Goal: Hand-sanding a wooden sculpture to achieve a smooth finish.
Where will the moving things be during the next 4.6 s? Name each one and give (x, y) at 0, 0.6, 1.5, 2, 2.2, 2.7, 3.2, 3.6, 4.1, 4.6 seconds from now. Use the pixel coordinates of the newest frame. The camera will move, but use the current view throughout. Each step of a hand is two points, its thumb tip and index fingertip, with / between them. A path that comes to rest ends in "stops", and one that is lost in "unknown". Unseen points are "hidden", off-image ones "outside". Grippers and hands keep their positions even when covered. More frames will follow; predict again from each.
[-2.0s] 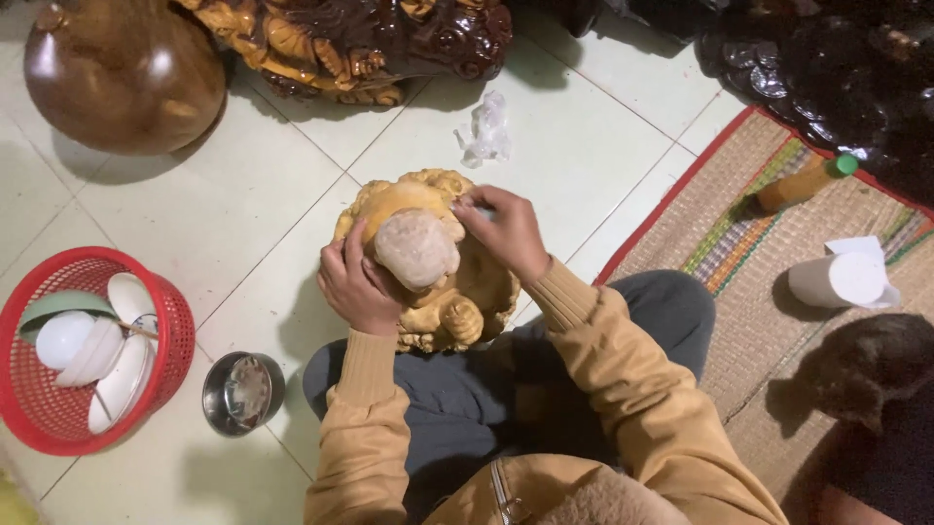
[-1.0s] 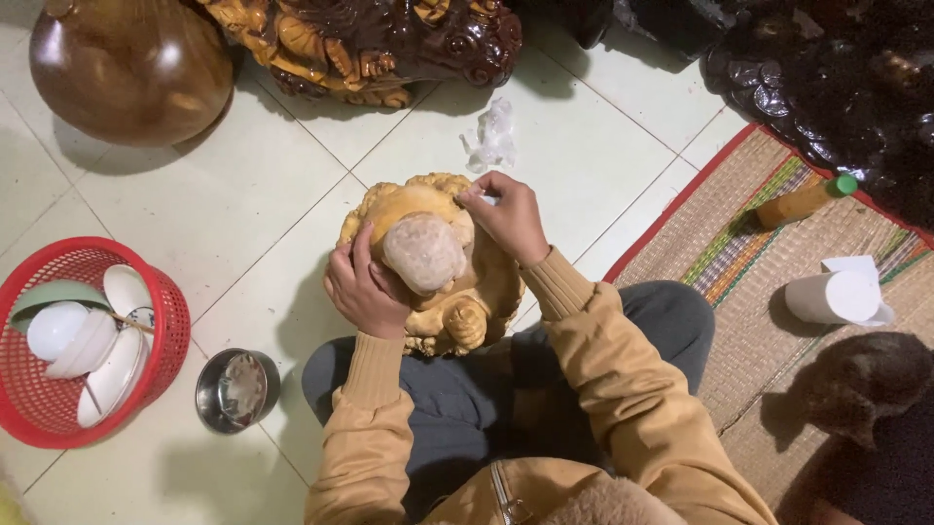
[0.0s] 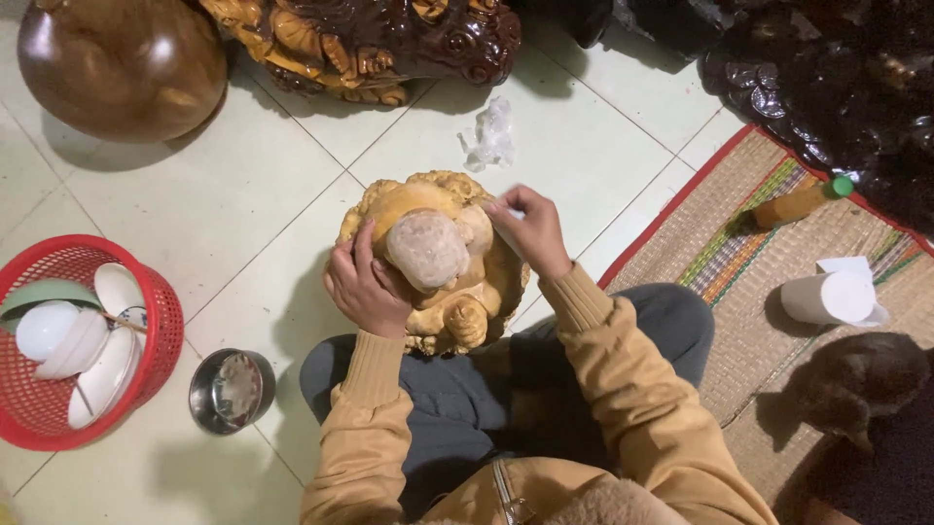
small folded piece of sandpaper: (504, 209) (519, 224) (527, 253) (528, 247) (528, 258) (529, 277) (533, 284) (526, 250) (518, 269) (520, 264)
right hand: (482, 210)/(492, 210) (500, 216)/(509, 218) (510, 239)/(515, 243) (515, 237)/(519, 233) (513, 247)/(514, 242) (514, 266)/(518, 262) (516, 274)/(518, 272) (509, 242)/(511, 238) (502, 259)/(504, 258) (503, 253)/(507, 255)

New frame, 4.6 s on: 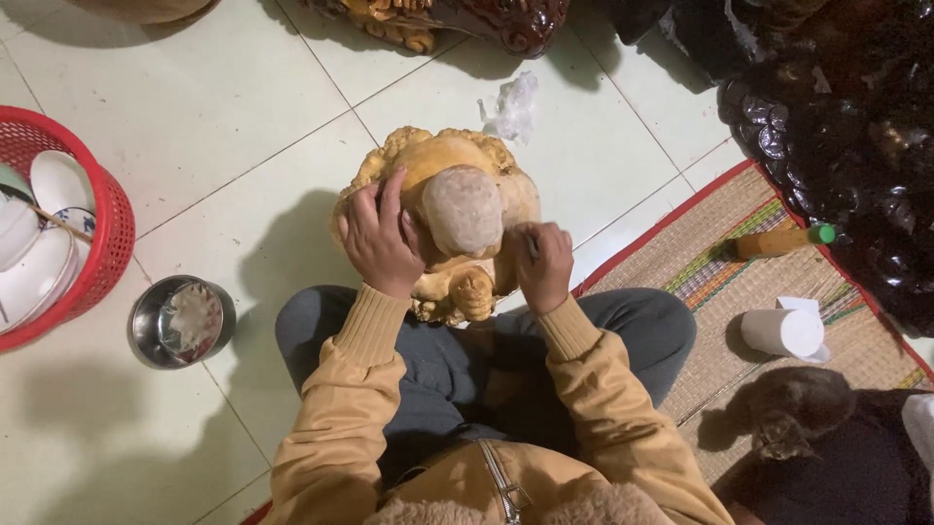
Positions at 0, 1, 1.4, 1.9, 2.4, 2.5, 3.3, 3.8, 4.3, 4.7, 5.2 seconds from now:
small folded piece of sandpaper: (528, 244) (515, 245) (457, 228) (502, 247) (527, 244) (527, 242) (535, 266) (537, 262) (537, 267) (530, 246) (533, 256)
left hand: (406, 214)/(403, 168) (396, 227)/(394, 175) (393, 204)/(347, 197) (413, 200)/(387, 167) (402, 220)/(400, 174) stops
right hand: (513, 230)/(518, 233) (497, 235)/(507, 234) (453, 229)/(461, 228) (484, 239)/(495, 238) (507, 235)/(518, 237) (505, 229)/(517, 231) (512, 251)/(524, 253) (516, 249)/(528, 252) (515, 253)/(527, 256) (514, 226)/(527, 229) (524, 240)/(531, 243)

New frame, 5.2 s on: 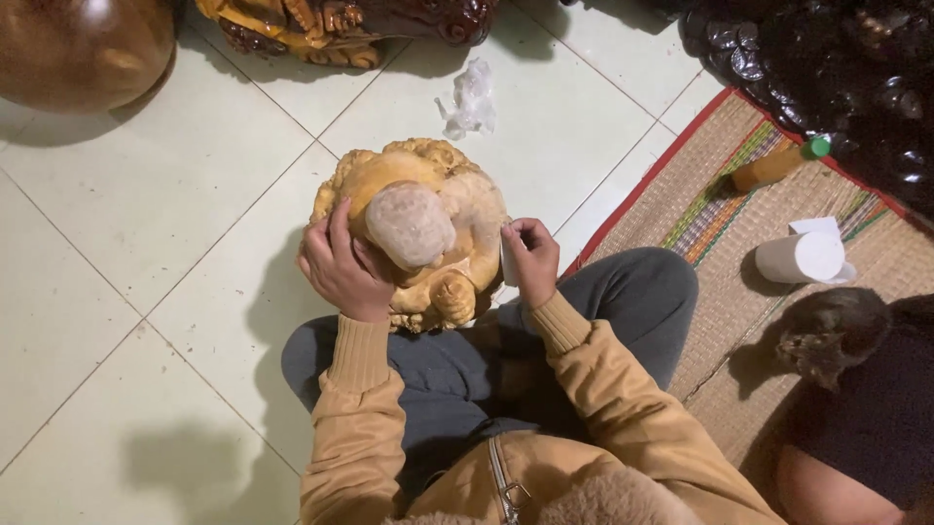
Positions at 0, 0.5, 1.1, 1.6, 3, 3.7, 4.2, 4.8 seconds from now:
small folded piece of sandpaper: (512, 245) (511, 235) (518, 254) (507, 253) (496, 223) (505, 239) (503, 206) (489, 213)
right hand: (500, 232)/(508, 233) (499, 216)/(505, 217) (499, 252)/(509, 239) (496, 262)/(500, 234) (493, 254)/(493, 212) (501, 271)/(499, 230) (499, 242)/(499, 200) (482, 238)/(470, 196)

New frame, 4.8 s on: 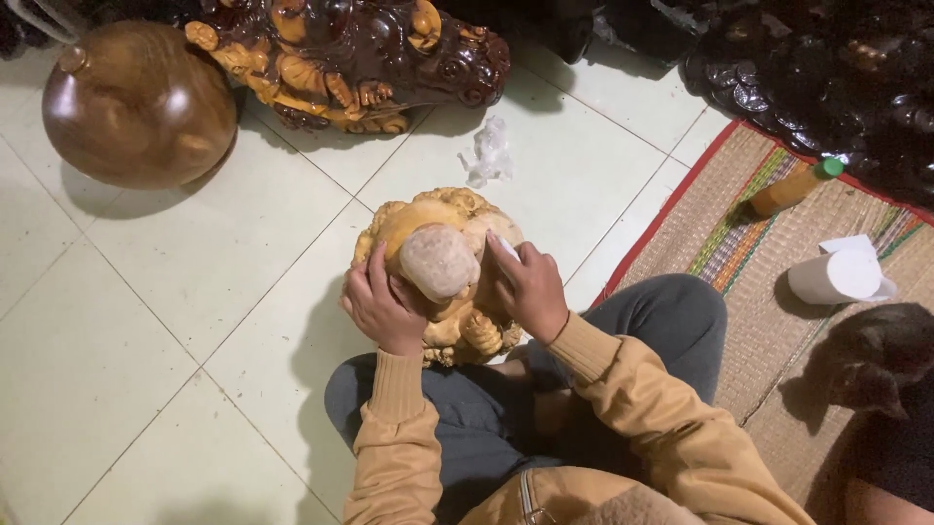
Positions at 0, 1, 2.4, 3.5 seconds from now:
small folded piece of sandpaper: (505, 248) (497, 267) (488, 254) (491, 264)
right hand: (500, 272)/(486, 233) (493, 288)/(478, 252) (476, 276)/(474, 240) (481, 278)/(474, 256)

